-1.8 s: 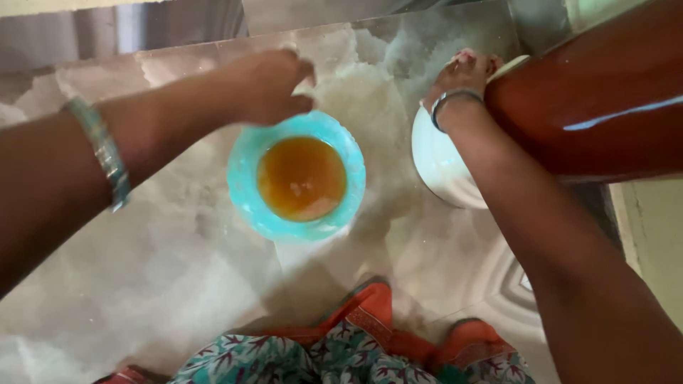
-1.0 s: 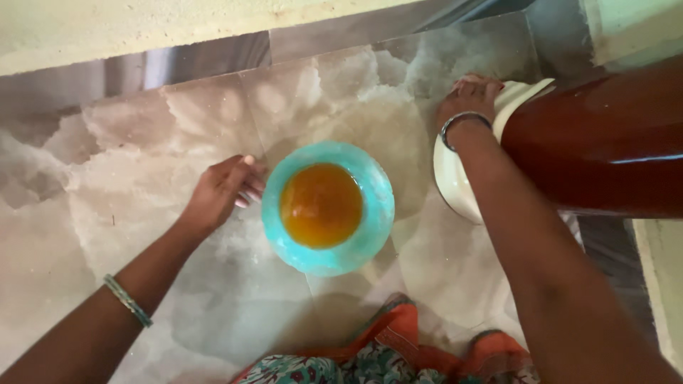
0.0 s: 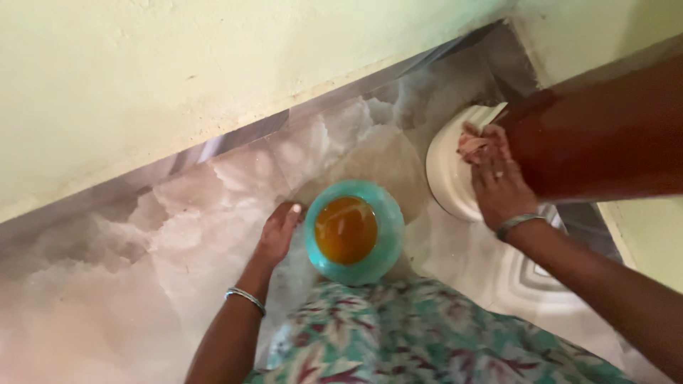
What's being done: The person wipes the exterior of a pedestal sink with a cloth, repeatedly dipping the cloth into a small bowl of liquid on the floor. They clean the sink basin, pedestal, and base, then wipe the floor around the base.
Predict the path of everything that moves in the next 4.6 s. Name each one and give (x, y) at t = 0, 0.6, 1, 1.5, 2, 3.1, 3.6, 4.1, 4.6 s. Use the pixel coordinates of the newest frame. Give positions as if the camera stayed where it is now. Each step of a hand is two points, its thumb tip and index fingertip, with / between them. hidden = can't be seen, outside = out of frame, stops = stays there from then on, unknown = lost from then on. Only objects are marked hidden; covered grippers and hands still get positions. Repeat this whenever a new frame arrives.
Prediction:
small turquoise plastic bowl: (353, 231) (357, 231) (373, 180) (367, 159) (409, 179) stops
pink and red cloth: (476, 144) (453, 116) (454, 123) (447, 133) (447, 136) (393, 203) (370, 206) (382, 201) (368, 210)
left hand: (295, 206)/(300, 209) (320, 219)/(316, 224) (334, 190)/(333, 194) (323, 187)/(315, 181) (312, 189)/(307, 184) (398, 165)/(397, 161) (370, 167)/(380, 156) (367, 163)/(379, 153) (381, 169)/(385, 162)
right hand: (479, 187)/(473, 159) (439, 140)/(444, 121) (432, 146)/(438, 128) (429, 156)/(434, 143) (433, 162)/(438, 149) (399, 219)/(401, 203) (359, 211)/(364, 201) (394, 209)/(403, 190) (373, 205)/(373, 187)

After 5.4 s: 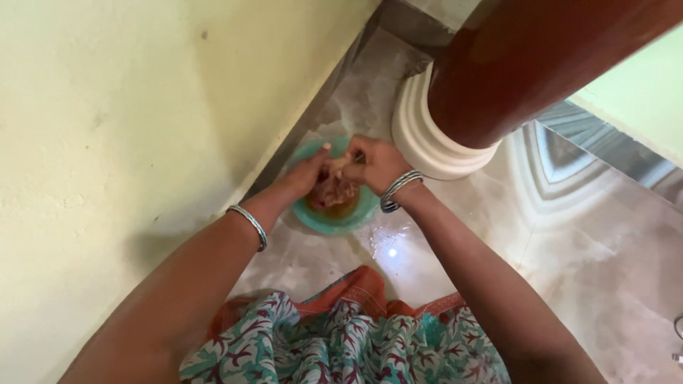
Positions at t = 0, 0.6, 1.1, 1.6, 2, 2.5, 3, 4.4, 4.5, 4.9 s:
pink and red cloth: (335, 183) (340, 175) (347, 181) (350, 166) (352, 176) (354, 167) (345, 175) (374, 176) (385, 164) (429, 159)
left hand: (327, 145)/(335, 171) (336, 136)/(354, 159) (343, 144)/(352, 153) (347, 153)/(348, 164) (346, 151)/(350, 172) (331, 140)/(345, 151) (339, 140)/(344, 161) (368, 159)/(364, 156) (359, 166)/(361, 157) (353, 161)/(362, 156)
right hand: (346, 173)/(352, 162) (348, 165)/(342, 153) (353, 154)/(350, 150) (360, 147)/(342, 150) (356, 152)/(346, 154) (369, 141)/(371, 140) (340, 154)/(346, 150) (391, 157)/(387, 146) (407, 148)/(408, 137) (451, 130)/(449, 119)

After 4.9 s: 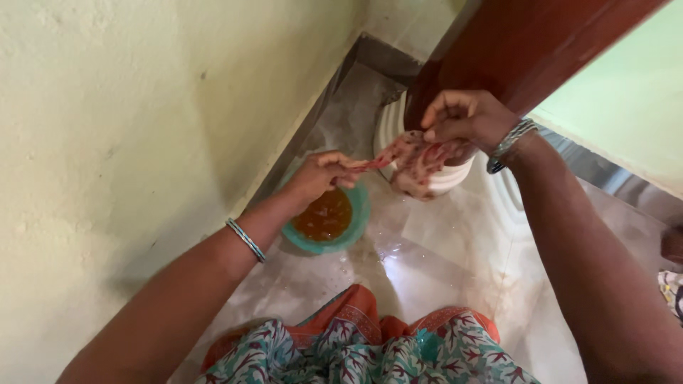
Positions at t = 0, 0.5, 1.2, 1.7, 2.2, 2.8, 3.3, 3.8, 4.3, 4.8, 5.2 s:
small turquoise plastic bowl: (322, 209) (322, 209) (351, 202) (362, 228) (484, 208) (529, 185) (555, 209) stops
pink and red cloth: (417, 162) (379, 133) (375, 129) (386, 178) (408, 172) (421, 173) (412, 170) (411, 149) (534, 109) hidden hidden
left hand: (349, 170)/(357, 166) (365, 138)/(365, 128) (363, 123)/(367, 118) (377, 183)/(387, 157) (409, 184)/(405, 169) (410, 191)/(418, 172) (405, 170)/(408, 160) (406, 141)/(402, 132) (402, 64)/(412, 49) unknown
right hand: (433, 134)/(431, 125) (427, 143)/(420, 130) (376, 204)/(379, 193) (401, 236)/(391, 225) (511, 228)/(506, 223) (525, 210)/(524, 211) (521, 199)/(502, 201) (430, 159)/(433, 150) (598, 72)/(613, 52) unknown

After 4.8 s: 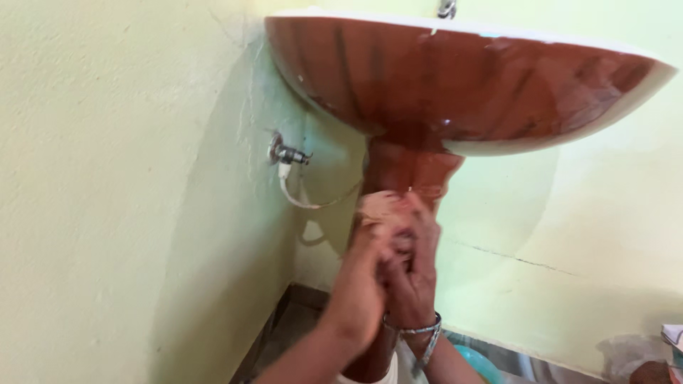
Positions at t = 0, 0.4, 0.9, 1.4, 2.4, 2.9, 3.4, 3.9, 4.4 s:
pink and red cloth: (385, 217) (677, 159) (479, 94) (387, 128) (293, 58) (339, 135) (354, 148) (366, 159) hidden
left hand: (373, 233)/(389, 215) (472, 137)/(471, 104) (384, 3)/(371, 32) (365, 11)/(366, 26) (282, 235)/(282, 205) (283, 261)/(302, 244) (268, 281)/(292, 274) (286, 290)/(311, 285) (294, 288)/(320, 287)
right hand: (401, 242)/(412, 213) outside (441, 125)/(468, 92) (389, 160)/(371, 128) (319, 88)/(291, 57) (366, 158)/(337, 144) unknown

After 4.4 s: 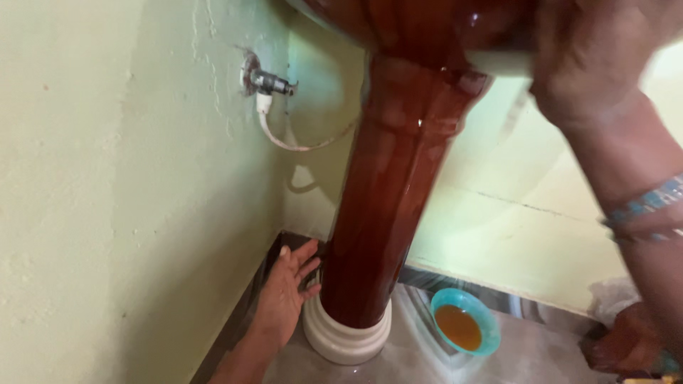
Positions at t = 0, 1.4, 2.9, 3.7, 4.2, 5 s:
pink and red cloth: hidden (391, 182) (629, 70) (403, 40) (495, 106) (431, 109)
left hand: (281, 248)/(312, 243) (342, 260)/(363, 242) (314, 235)/(340, 217) (299, 236)/(336, 222) (278, 251)/(317, 238) (276, 235)/(315, 222)
right hand: (532, 64)/(521, 23) (411, 204)/(413, 179) outside (413, 81)/(389, 56) (558, 96)/(561, 92) (405, 127)/(453, 97)

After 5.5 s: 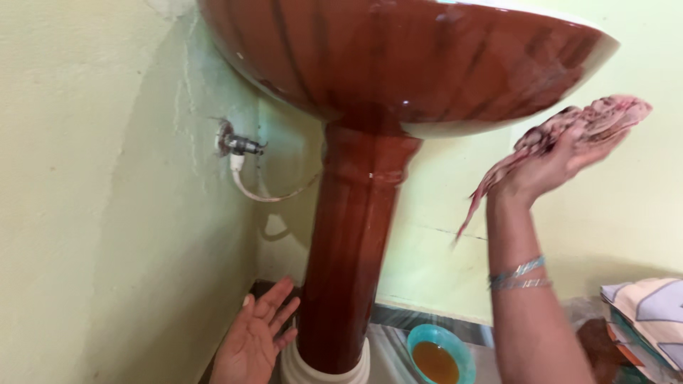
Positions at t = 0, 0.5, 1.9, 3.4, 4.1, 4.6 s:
pink and red cloth: (571, 128) (548, 36) (354, 120) (439, 214) (364, 127) (470, 151)
left hand: (246, 298)/(284, 283) (265, 290)/(299, 281) (284, 292)/(321, 282) (371, 297)/(399, 271) (283, 287)/(306, 276) (289, 294)/(309, 283)
right hand: (571, 122)/(622, 119) (505, 76)/(567, 48) (351, 158)/(318, 133) (463, 203)/(453, 185) (364, 154)/(354, 128) (455, 162)/(448, 144)

